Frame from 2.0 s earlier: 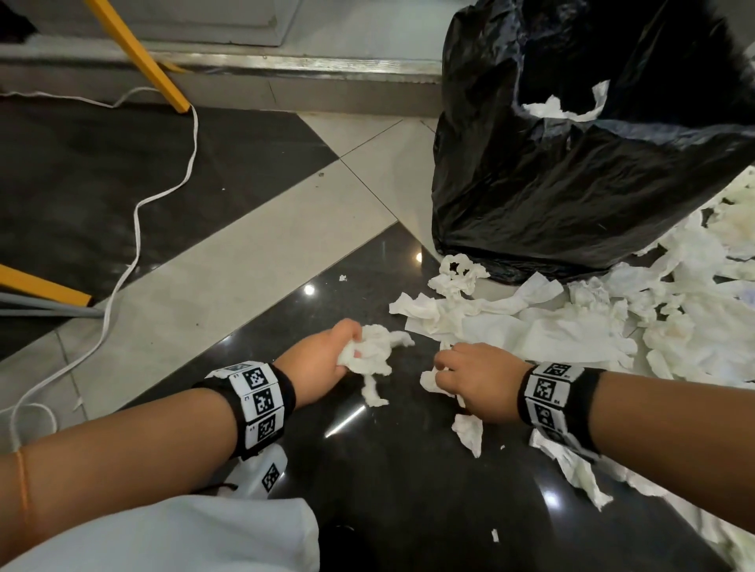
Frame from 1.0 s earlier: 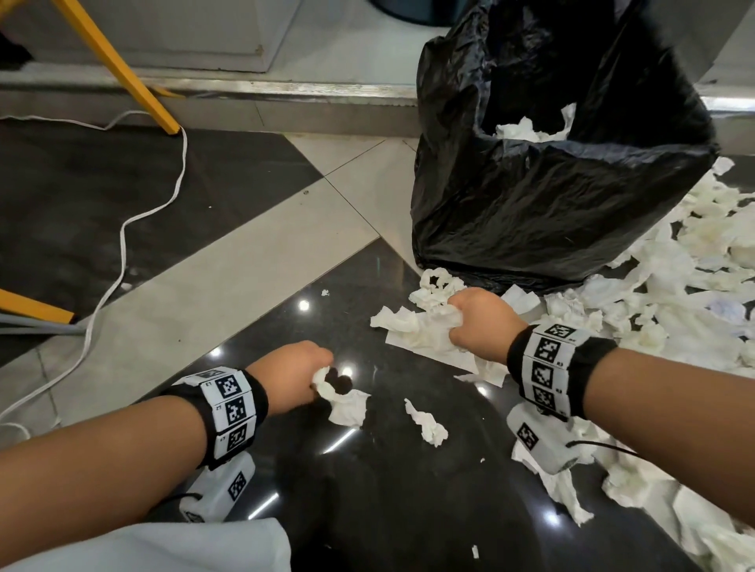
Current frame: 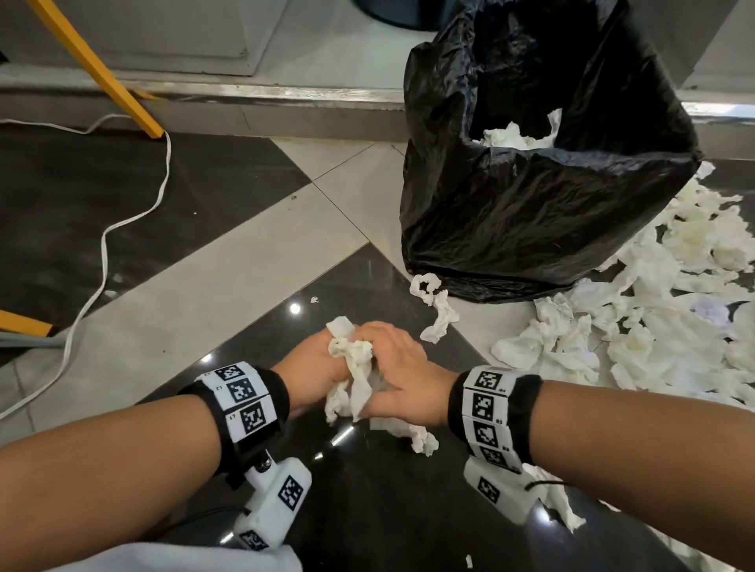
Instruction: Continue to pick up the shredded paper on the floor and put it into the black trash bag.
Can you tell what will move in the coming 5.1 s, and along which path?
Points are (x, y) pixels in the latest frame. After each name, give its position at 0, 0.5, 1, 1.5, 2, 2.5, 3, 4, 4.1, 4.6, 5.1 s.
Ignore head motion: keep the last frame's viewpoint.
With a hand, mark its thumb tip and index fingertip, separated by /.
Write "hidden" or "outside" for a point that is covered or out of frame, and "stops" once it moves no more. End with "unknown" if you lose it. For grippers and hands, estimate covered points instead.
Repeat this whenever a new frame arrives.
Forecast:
wad of white shredded paper: (350, 368) (308, 388) (318, 386) (333, 389) (325, 384) (376, 50) (526, 128) stops
small bunch of white paper scraps: (433, 304) (428, 326) (408, 428) (508, 406) (532, 322) (548, 303) (662, 268) hidden hidden hidden hidden
left hand: (372, 363)/(374, 363) (308, 368)/(300, 375) (312, 371)/(314, 368) (328, 378)/(328, 372) (334, 381)/(341, 376) (436, 36)/(428, 10) (531, 119)/(624, 44) (553, 280)/(562, 278) (593, 299)/(600, 303) (616, 417)/(628, 382) (599, 412)/(608, 400)
right hand: (355, 407)/(344, 338) (431, 326)/(428, 305) (423, 455)/(395, 430) (538, 471)/(494, 417) (530, 339)/(514, 321) (552, 323)/(537, 312) (675, 273)/(663, 257) (745, 222)/(722, 215) outside/(742, 305) (662, 370)/(641, 370) (659, 396)/(643, 397)

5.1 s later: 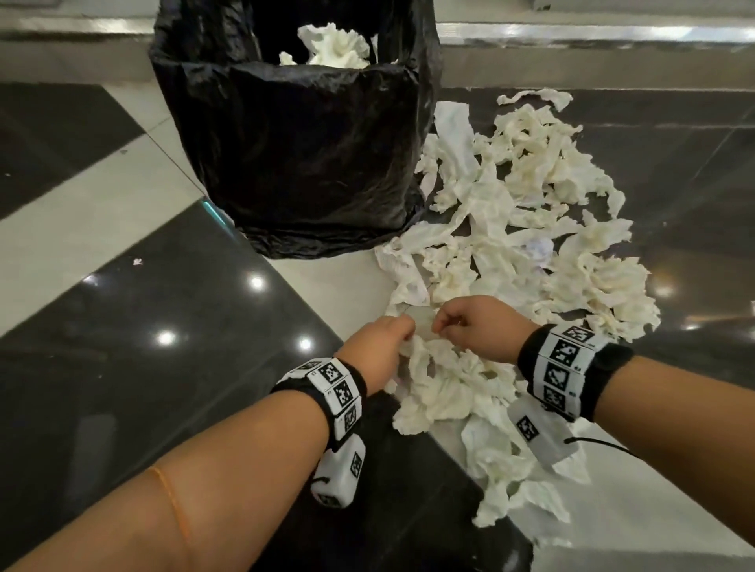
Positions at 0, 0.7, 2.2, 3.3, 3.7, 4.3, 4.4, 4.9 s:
handful of white paper scraps: hidden (391, 333) (384, 332) (422, 348) (437, 362) (443, 410) (427, 419) (434, 421)
wad of white and brown paper scraps: hidden hidden hidden (495, 486) (467, 421) (527, 382) (530, 398) (555, 542)
left hand: (395, 351)/(409, 338) (398, 325)/(386, 332) (396, 352)/(413, 329) (417, 356)/(440, 323) (441, 376)/(419, 376) (425, 408)/(432, 391) (418, 406)/(418, 395) (424, 436)/(429, 425)
right hand: (445, 329)/(433, 332) (454, 414)/(424, 389) (461, 333)/(478, 337) (516, 505)/(485, 472) (475, 394)/(459, 396) (492, 363)/(500, 359) (499, 403)/(496, 393) (554, 545)/(539, 530)

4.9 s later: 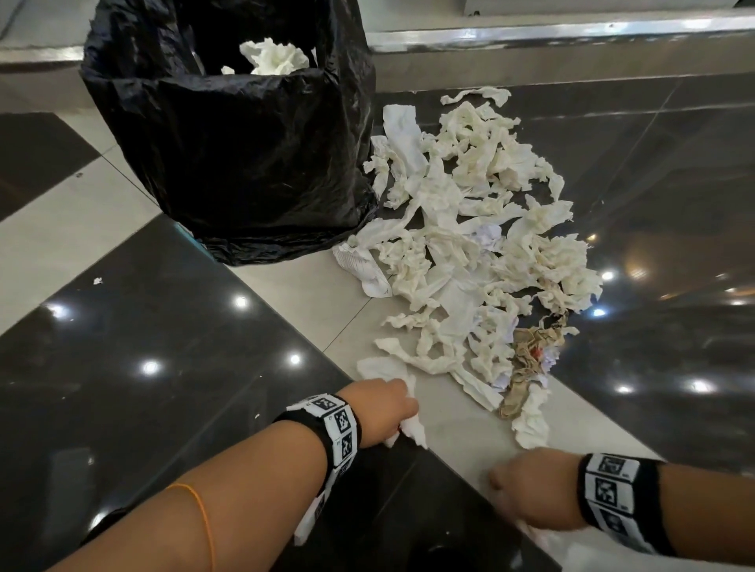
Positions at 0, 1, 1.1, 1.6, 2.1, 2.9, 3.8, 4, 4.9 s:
handful of white paper scraps: (401, 407) (360, 351) (360, 351) (406, 386) (388, 343) (433, 361) outside (227, 29) hidden
wad of white and brown paper scraps: (519, 507) (504, 331) (510, 325) (546, 345) (548, 412) (510, 398) (581, 211) outside (249, 57)
left hand: (390, 421)/(395, 411) (363, 356)/(360, 348) (362, 358)/(362, 350) (373, 404)/(409, 385) (385, 353)/(386, 349) (431, 383)/(420, 373) outside outside (333, 180)/(316, 179)
right hand: (517, 510)/(504, 498) (484, 335)/(498, 323) (494, 329)/(503, 316) (509, 325)/(520, 322) (525, 421)/(504, 415) (497, 380)/(487, 371) (557, 147)/(567, 137) outside (501, 247)/(496, 249)

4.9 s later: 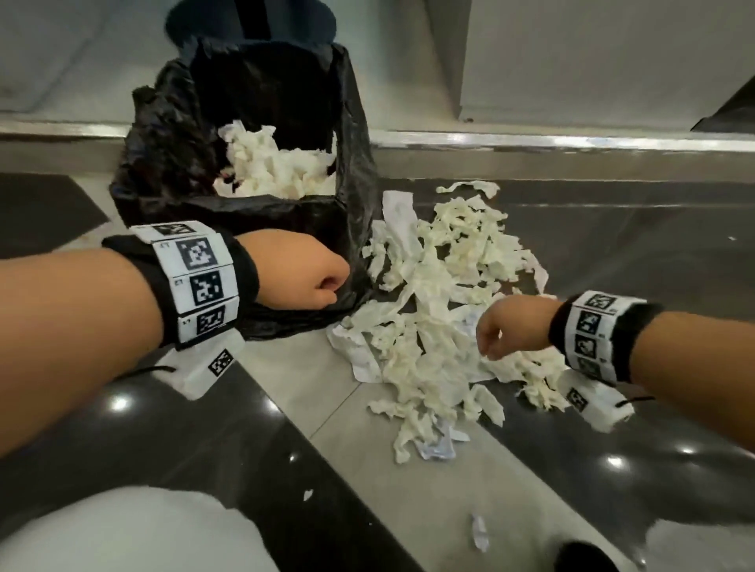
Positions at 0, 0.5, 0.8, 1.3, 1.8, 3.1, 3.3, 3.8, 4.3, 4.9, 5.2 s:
crumpled white paper strips: hidden hidden (423, 399) (421, 405) (393, 400) (400, 433) (391, 420) (379, 399) (371, 378) (331, 364) (351, 342)
wad of white and lilac paper scraps: hidden (468, 436) (468, 436) (468, 436) (464, 453) (486, 530) (479, 524) (433, 405) (460, 372) (435, 454) (413, 386)
left hand: (334, 293)/(318, 291) (376, 345)/(363, 346) (405, 395)/(439, 375) (434, 409)/(416, 402) (414, 398)/(397, 385) (383, 432)/(394, 431) (403, 442)/(390, 415) (363, 404)/(394, 372) (366, 382)/(362, 370) (322, 375)/(327, 360) (349, 347)/(344, 342)
right hand: (488, 353)/(484, 353) (495, 396)/(470, 395) (509, 406)/(500, 408) (496, 387)/(512, 382) (468, 435)/(450, 435) (494, 521)/(474, 515) (479, 512)/(469, 505) (444, 401)/(429, 402) (459, 375)/(462, 378) (429, 447)/(416, 435) (431, 380)/(399, 365)

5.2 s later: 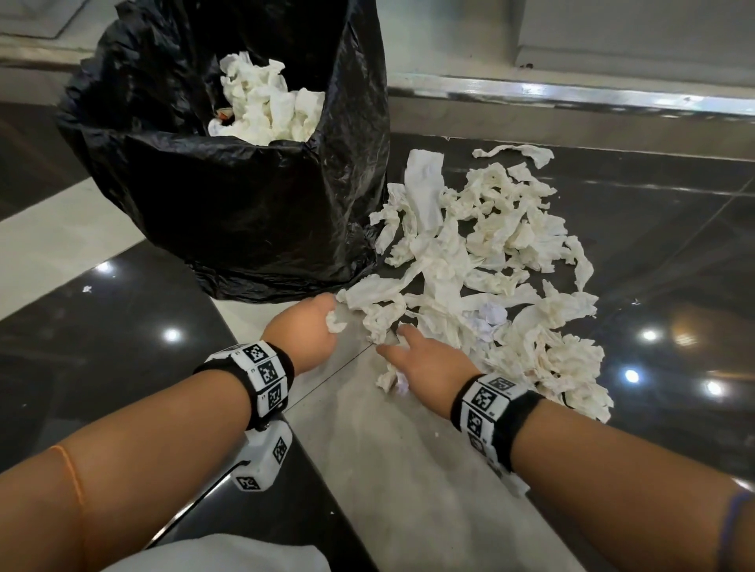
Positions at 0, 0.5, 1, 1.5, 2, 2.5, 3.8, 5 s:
crumpled white paper strips: (336, 320) (380, 330) (363, 375) (346, 381) (352, 344) (403, 355) (473, 295) (240, 64)
wad of white and lilac paper scraps: (395, 380) (437, 419) (562, 335) (507, 305) (625, 225) (562, 246) (524, 286) outside
left hand: (334, 325)/(329, 318) (364, 339)/(372, 319) (350, 368)/(348, 374) (333, 379)/(334, 380) (338, 340)/(333, 346) (394, 329)/(409, 333) (454, 292)/(463, 303) (218, 35)/outside
right hand: (421, 375)/(388, 352) (444, 407)/(435, 395) (568, 327)/(527, 322) (494, 331)/(512, 317) (589, 237)/(597, 241) (576, 277)/(562, 242) (539, 309)/(538, 303) outside

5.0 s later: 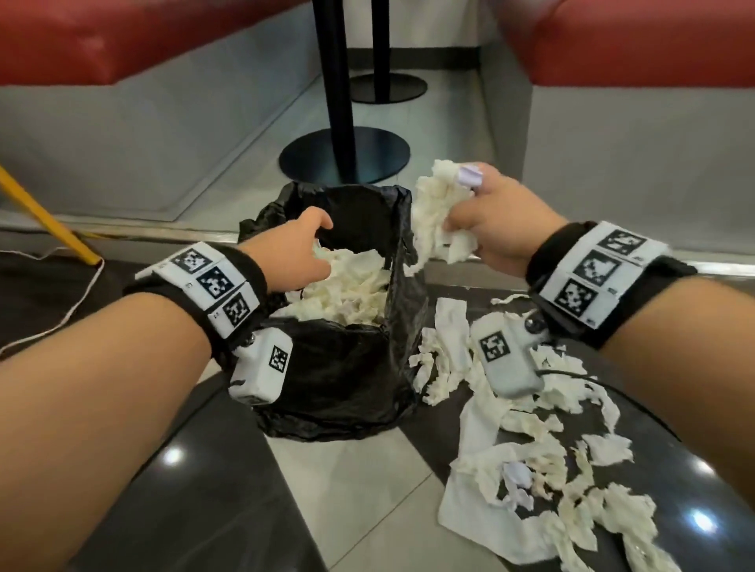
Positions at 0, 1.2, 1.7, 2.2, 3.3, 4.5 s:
wad of white and lilac paper scraps: (444, 215) (347, 273) stops
bunch of white paper strips: hidden (540, 513) (542, 494) (531, 510) (525, 491) (516, 483)
bunch of white paper scraps: hidden (597, 518) (591, 456) (607, 447) (577, 480) (604, 463)
left hand: (327, 264)/(332, 223) (468, 427)/(477, 429) (560, 503)/(537, 450) (527, 522)/(532, 510) (521, 482)/(519, 479) (529, 505)/(514, 488)
right hand: (449, 227)/(438, 195) (692, 569)/(606, 536) (588, 450)/(596, 452) (609, 452)/(594, 453) (603, 488)/(565, 471) (602, 476)/(608, 467)

